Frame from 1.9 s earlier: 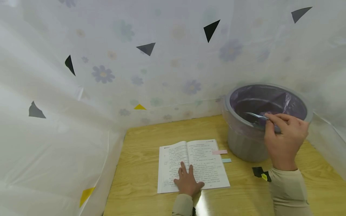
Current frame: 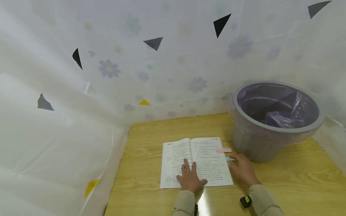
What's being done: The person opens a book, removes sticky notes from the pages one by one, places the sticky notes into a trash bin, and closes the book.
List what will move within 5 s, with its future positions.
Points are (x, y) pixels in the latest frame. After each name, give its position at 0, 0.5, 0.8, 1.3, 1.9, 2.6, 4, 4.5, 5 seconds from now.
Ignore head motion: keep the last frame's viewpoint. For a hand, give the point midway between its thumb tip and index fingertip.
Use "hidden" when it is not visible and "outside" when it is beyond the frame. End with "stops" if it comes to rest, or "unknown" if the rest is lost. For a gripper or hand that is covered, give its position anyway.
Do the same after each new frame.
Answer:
pink sticky note strip: (224, 151) (224, 151) (224, 151) (224, 151) (224, 150) (224, 149) (226, 150) (227, 148) (258, 129)
right hand: (232, 159) (232, 159) (232, 159) (229, 154) (231, 151) (231, 149) (234, 152) (234, 150) (271, 136)

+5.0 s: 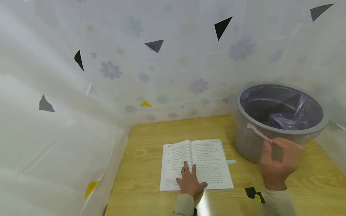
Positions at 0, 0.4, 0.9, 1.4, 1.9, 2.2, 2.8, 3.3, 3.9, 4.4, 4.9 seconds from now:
pink sticky note strip: (259, 133) (282, 123) (280, 124) hidden hidden hidden hidden hidden hidden hidden hidden
right hand: (272, 140) (295, 130) (294, 129) (293, 129) (262, 146) (236, 157) (226, 164) (225, 164) (226, 163) (227, 160) (219, 157)

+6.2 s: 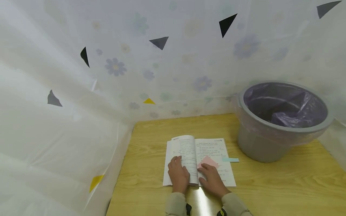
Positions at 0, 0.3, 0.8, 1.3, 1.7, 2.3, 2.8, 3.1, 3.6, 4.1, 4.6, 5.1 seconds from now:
left hand: (184, 162) (196, 166) (196, 168) (199, 170) stops
right hand: (201, 174) (201, 175) (202, 177) (204, 171) (209, 162) (206, 162) (206, 162) (207, 160) (206, 161) (208, 159) (208, 159) (218, 155)

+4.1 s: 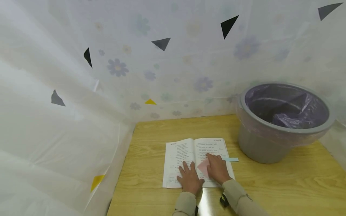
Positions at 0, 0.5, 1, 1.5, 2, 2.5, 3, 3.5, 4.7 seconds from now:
pink square sticky note: (205, 167) (205, 168) (214, 160) (242, 138) (273, 120) (273, 122) hidden hidden hidden
right hand: (209, 159) (209, 159) (219, 156) (258, 140) (289, 125) (287, 125) (284, 130) (237, 150) (232, 160)

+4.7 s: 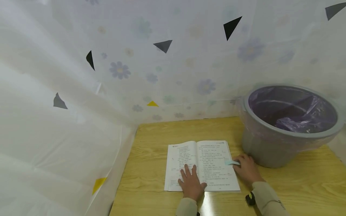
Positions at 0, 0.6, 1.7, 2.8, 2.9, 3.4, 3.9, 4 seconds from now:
light blue sticky note strip: (232, 163) (233, 163) (235, 162) (272, 122) (272, 122) hidden hidden hidden
right hand: (235, 164) (236, 162) (242, 163) (289, 125) (289, 126) (287, 125) (286, 127) (287, 128)

